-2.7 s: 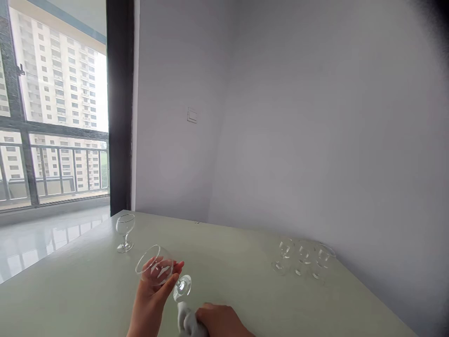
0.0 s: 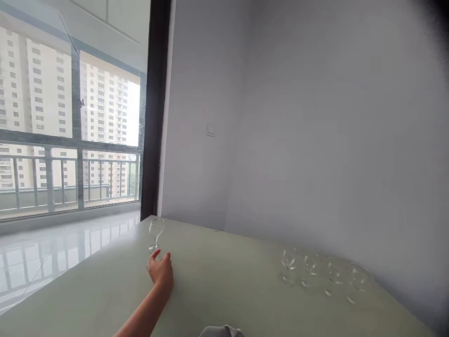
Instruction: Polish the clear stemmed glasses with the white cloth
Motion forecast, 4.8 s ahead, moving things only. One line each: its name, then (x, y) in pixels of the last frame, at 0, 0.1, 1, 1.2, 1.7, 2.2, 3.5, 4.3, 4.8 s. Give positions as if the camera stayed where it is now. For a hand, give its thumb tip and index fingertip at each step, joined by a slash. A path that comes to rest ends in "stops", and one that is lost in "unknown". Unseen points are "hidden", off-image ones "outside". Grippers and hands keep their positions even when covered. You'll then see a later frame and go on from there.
clear stemmed glass: (156, 233) (156, 233) (203, 250) (216, 261) (219, 271) (226, 287) (233, 301) (251, 306) (254, 314)
white cloth: hidden hidden hidden (252, 309) (273, 298) (233, 295) (234, 320) (263, 326) (269, 318)

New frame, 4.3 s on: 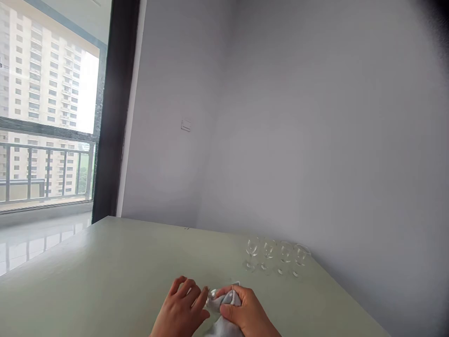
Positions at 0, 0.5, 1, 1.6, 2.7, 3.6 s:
clear stemmed glass: (216, 298) (219, 305) (211, 317) (209, 307) (181, 273) (180, 270)
white cloth: (226, 315) (232, 305) (220, 313) (220, 305) (197, 297) (204, 303)
left hand: (205, 308)/(210, 291) (210, 316)/(206, 311) (203, 330)/outside (205, 325)/(204, 306) (192, 280)/(186, 278) (190, 276)/(183, 278)
right hand: (223, 308)/(217, 297) (224, 328)/(219, 316) outside outside/(200, 331) (203, 299)/(196, 268) (216, 286)/(221, 289)

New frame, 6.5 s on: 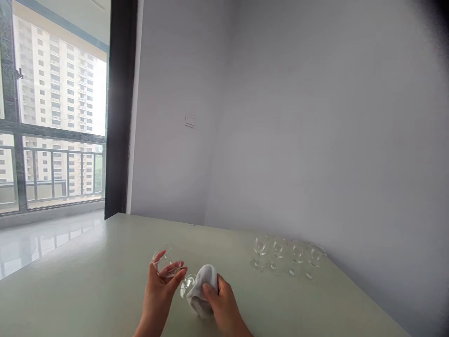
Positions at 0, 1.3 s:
clear stemmed glass: (170, 269) (180, 266)
left hand: (186, 268)/(168, 253) (190, 276)/(191, 282)
right hand: (203, 284)/(203, 283) (202, 306)/(193, 289)

